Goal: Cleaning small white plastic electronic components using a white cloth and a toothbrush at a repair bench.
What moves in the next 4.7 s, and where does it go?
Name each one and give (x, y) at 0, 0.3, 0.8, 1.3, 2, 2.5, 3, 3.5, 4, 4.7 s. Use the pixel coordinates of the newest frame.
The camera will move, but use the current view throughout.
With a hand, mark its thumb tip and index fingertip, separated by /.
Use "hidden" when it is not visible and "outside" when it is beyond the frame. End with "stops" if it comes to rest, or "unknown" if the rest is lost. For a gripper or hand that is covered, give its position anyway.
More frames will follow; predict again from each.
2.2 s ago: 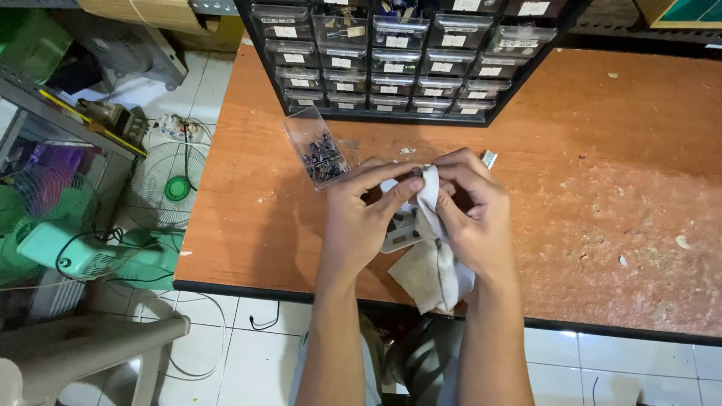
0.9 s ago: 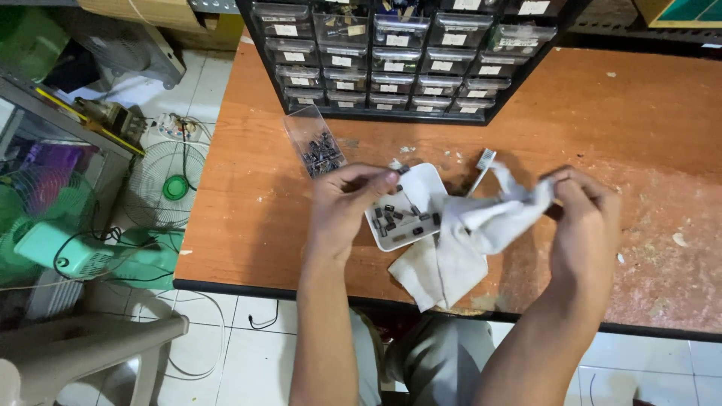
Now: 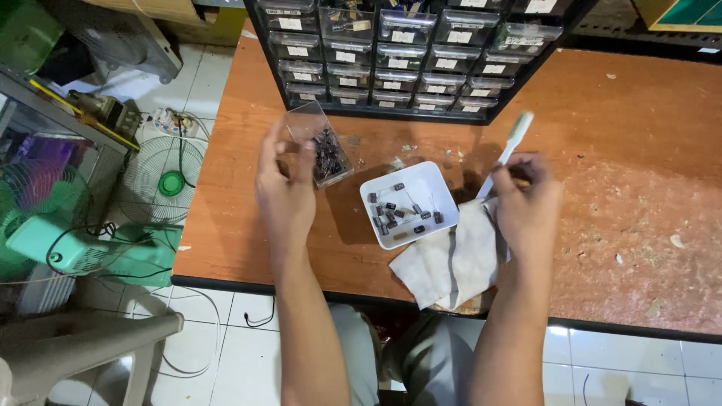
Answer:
white toothbrush: (500, 164) (592, 164) (449, 172) (468, 177) (430, 173) (426, 179) (434, 175) (418, 177) (436, 178) (412, 176)
small black capacitor: (284, 167) (307, 167) (401, 171) (428, 174) (374, 157) (365, 156) (367, 154) (367, 151) (364, 150) (360, 146)
left hand: (309, 148)/(284, 120) (295, 155)/(293, 118) (385, 160)/(377, 120) (416, 169)/(420, 156) (362, 157)/(370, 149) (350, 154)/(358, 146) (353, 153)/(359, 148) (362, 156)/(369, 153) (351, 152)/(356, 145) (348, 147)/(351, 141)
right hand: (497, 166)/(501, 163) (578, 161)/(593, 154) (406, 174)/(412, 168) (425, 176)/(434, 185) (433, 191)/(425, 163) (426, 194)/(416, 169) (433, 190)/(424, 169) (419, 191)/(409, 167) (433, 195)/(424, 176) (412, 191)/(406, 169)

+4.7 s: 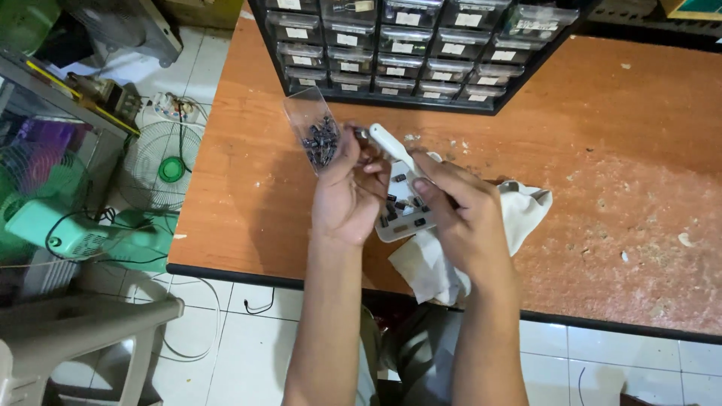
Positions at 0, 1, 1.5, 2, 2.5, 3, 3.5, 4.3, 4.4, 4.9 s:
white toothbrush: (413, 166) (408, 175) (444, 169) (436, 176) (462, 183) (420, 179) (455, 188) (491, 160) (473, 163) (466, 187)
small black capacitor: (361, 133) (359, 138) (367, 132) (370, 138) (373, 144) (371, 144) (377, 143) (390, 146) stops
left hand: (349, 134)/(352, 127) (344, 138)/(350, 124) (363, 137)/(367, 113) (391, 159)/(358, 127) (377, 152)/(340, 131) (377, 153)/(345, 148) (387, 155)/(347, 156) (389, 156)/(379, 129) (388, 160)/(382, 123) (383, 161)/(377, 131)
right hand: (413, 182)/(407, 158) (413, 194)/(405, 168) (448, 188)/(442, 163) (443, 195)/(440, 167) (466, 200)/(456, 178) (433, 204)/(424, 169) (464, 214)/(459, 176) (488, 180)/(494, 143) (476, 185)/(475, 153) (474, 210)/(468, 180)

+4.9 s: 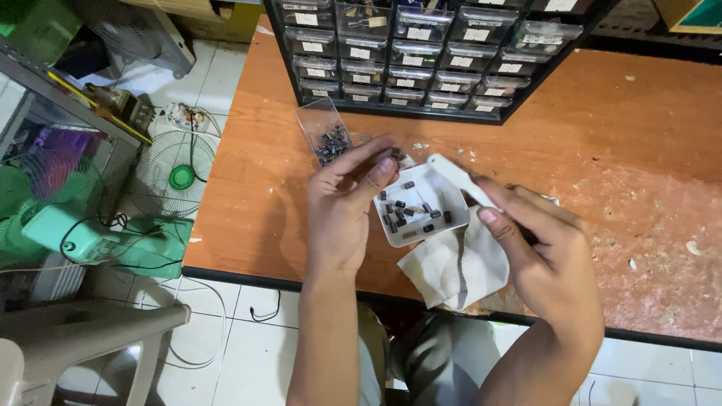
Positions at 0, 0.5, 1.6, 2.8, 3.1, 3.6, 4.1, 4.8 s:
white cloth: (465, 259) (465, 259) (475, 253) (464, 221) (463, 224) (458, 219) (464, 213) (465, 215)
white toothbrush: (476, 192) (477, 185) (464, 150) stops
small black capacitor: (397, 153) (393, 158) (413, 155) hidden hidden hidden hidden hidden
left hand: (394, 167)/(389, 139) (385, 166)/(384, 146) (404, 167)/(406, 151) (451, 205)/(450, 198) (454, 212)/(451, 203) (448, 189)/(445, 181) (454, 177)/(459, 163) (461, 189)/(454, 171)
right hand: (483, 215)/(477, 185) (477, 205)/(475, 176) (496, 249)/(510, 221) (463, 200)/(470, 203) (462, 216)/(473, 214) (455, 195)/(468, 194) (465, 183)/(476, 176) (462, 186)/(470, 185)

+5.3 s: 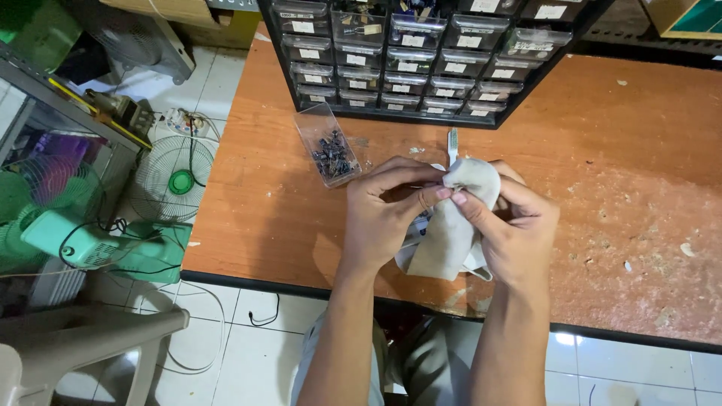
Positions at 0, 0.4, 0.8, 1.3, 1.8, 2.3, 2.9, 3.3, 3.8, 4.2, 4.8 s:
white cloth: (455, 219) (467, 220) (450, 220) (453, 223) (485, 220) (446, 266) stops
white toothbrush: (452, 148) (452, 148) (452, 148) (452, 148) (452, 148) (452, 148) (484, 163) (475, 159) (501, 151) (444, 161) (436, 164)
small black capacitor: hidden hidden hidden hidden hidden hidden hidden (426, 213) (413, 183) (425, 177) (441, 172)
left hand: (447, 185)/(444, 170) (435, 172)/(429, 151) (436, 183)/(438, 173) (441, 185)/(427, 172) (381, 162)/(380, 155) (411, 202)/(432, 195) (426, 226)/(432, 225) (427, 223)/(428, 217) (414, 193)/(417, 177) (417, 175)/(421, 167) (437, 171)/(436, 163)
right hand: (445, 196)/(456, 188) (470, 197)/(482, 181) (439, 175)/(444, 174) (448, 186)/(458, 179) (567, 199)/(540, 156) (453, 208)/(460, 194) (478, 186)/(485, 179) (475, 183)/(482, 173) (506, 176)/(513, 167) (419, 193)/(434, 166) (442, 178)/(450, 188)

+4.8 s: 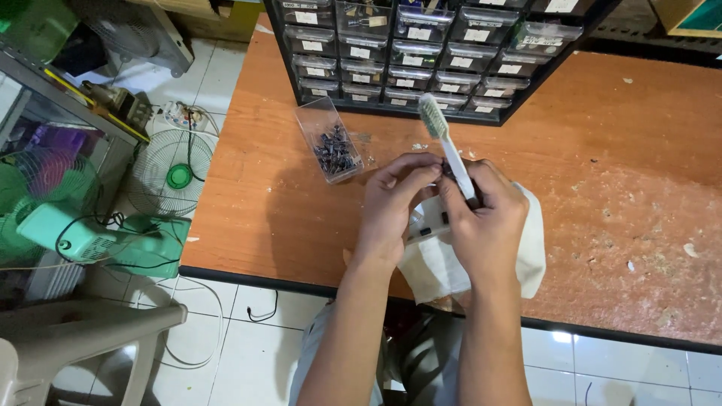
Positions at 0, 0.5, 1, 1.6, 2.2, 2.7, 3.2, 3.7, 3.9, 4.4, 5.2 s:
white toothbrush: (455, 160) (471, 178) (473, 176) (518, 149) (499, 154) (457, 181) (431, 179) (433, 187) (431, 182) (454, 190) (458, 184)
small black capacitor: (444, 169) hidden hidden (468, 167) (454, 176) (414, 150) (400, 150) (384, 146) (384, 147) (384, 149) (397, 155)
left hand: (441, 168)/(439, 160) (468, 196)/(462, 172) (461, 187)/(462, 181) (413, 152)/(418, 139) (457, 173)/(452, 163) (398, 154)/(411, 150) (390, 153)/(404, 151) (372, 149)/(382, 146) (384, 151)/(395, 148) (374, 151)/(380, 151) (385, 156)/(392, 157)
right hand: (445, 175)/(453, 186) (444, 191)/(453, 213) (441, 198)/(454, 207) (463, 177)/(476, 168) (455, 182)/(469, 175) (460, 183)/(449, 168) (438, 195)/(442, 168) (444, 203)/(443, 179) (436, 197)/(437, 172) (448, 204)/(446, 180) (454, 198)/(456, 174)

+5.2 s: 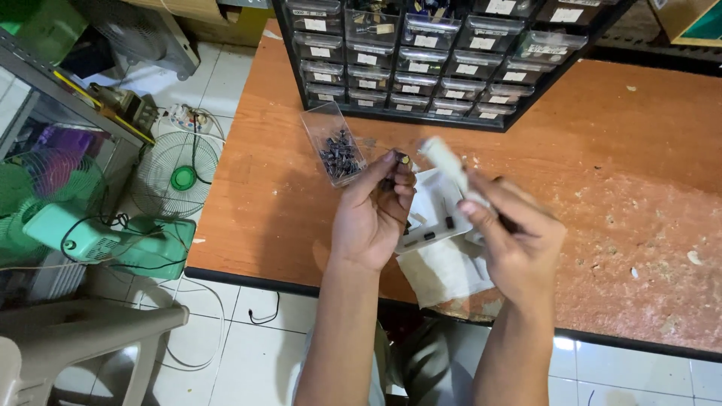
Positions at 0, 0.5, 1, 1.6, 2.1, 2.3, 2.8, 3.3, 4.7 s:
white toothbrush: (468, 189) (464, 177) (493, 173) (461, 190) (480, 194) (460, 196) (466, 199) (458, 186) (461, 196)
small black capacitor: (402, 159) (433, 174) (445, 172) (424, 166) (405, 161) (406, 160) (408, 159) (414, 162) (407, 156)
left hand: (390, 160)/(396, 161) (431, 171)/(426, 161) (445, 176)/(444, 156) (426, 172)/(426, 159) (402, 164)/(406, 151) (416, 172)/(416, 158) (414, 175)/(405, 153) (420, 171)/(410, 156) (396, 168)/(392, 152)
right hand: (458, 203)/(461, 179) (446, 191)/(454, 174) (450, 183)/(455, 175) (471, 202)/(459, 185) (493, 208)/(483, 191) (461, 204)/(454, 187) (472, 212)/(471, 194) (464, 205)/(461, 178) (473, 213)/(468, 193)

